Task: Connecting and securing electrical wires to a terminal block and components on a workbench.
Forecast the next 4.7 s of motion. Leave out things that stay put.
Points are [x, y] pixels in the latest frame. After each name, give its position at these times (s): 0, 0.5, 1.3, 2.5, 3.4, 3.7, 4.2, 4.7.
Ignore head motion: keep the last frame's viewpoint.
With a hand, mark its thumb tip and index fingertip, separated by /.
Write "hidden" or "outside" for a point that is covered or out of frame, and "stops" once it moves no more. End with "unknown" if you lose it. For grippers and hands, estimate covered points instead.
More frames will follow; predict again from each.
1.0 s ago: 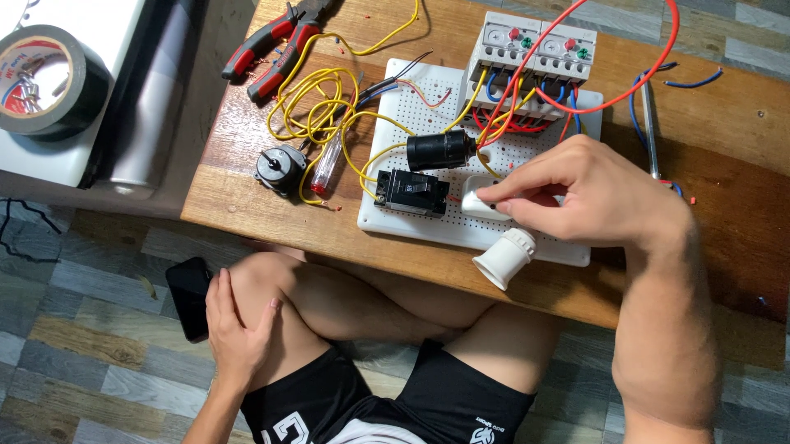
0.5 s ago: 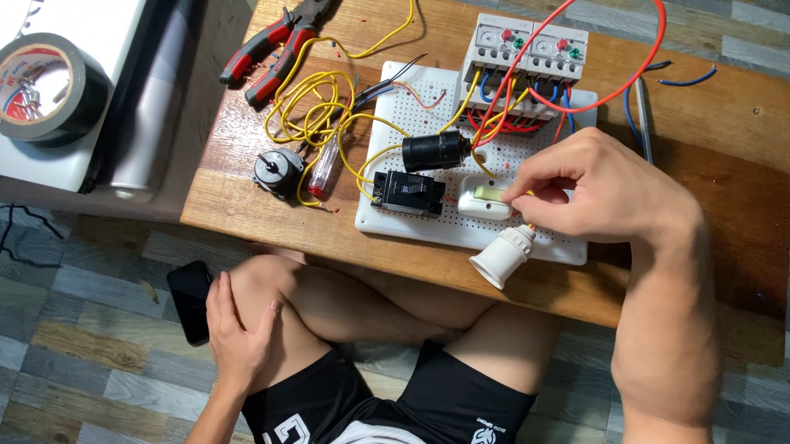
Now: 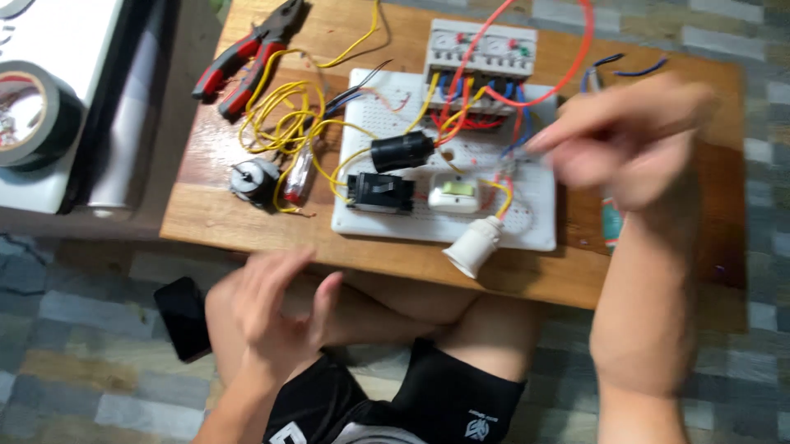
short blue wire piece: [589, 74] [589, 74] [589, 74] [569, 87] [531, 165] [498, 257] [395, 271] [404, 118]
long looped red wire: [589, 31] [589, 31] [589, 31] [589, 31] [589, 31] [589, 31] [589, 31] [550, 140]
left hand: [329, 275]/[304, 256] [387, 178]/[366, 168] [407, 196]/[367, 193] [410, 204]/[384, 195] [473, 153]/[482, 122] [488, 192]/[498, 180] [399, 140]/[377, 191] [406, 178]/[387, 144]
right hand: [559, 143]/[551, 141] [762, 5]/[759, 40] [591, 100]/[588, 94] [579, 130]/[584, 102] [524, 234]/[518, 231] [500, 252]/[498, 253] [611, 91]/outside [559, 186]/[564, 198]

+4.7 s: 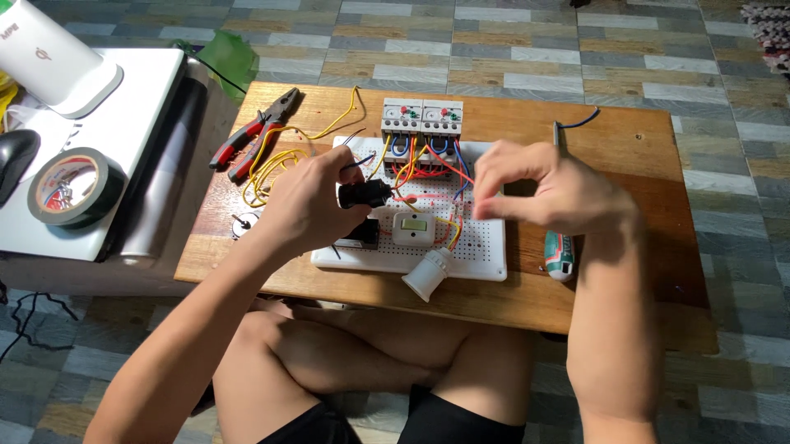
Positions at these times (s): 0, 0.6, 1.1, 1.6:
short blue wire piece: [353, 165] [356, 79] outside [402, 39]
black cylindrical lamp socket: [364, 194] [361, 182] [395, 61] [409, 82]
long looped red wire: [462, 174] [507, 125] [517, 92] [500, 130]
left hand: [367, 214]/[350, 187] [373, 205]/[346, 173] [415, 39]/[352, 27] [429, 60]/[404, 69]
right hand: [475, 208]/[479, 218] [510, 118]/[505, 138] [530, 101]/[524, 91] [511, 137]/[511, 140]

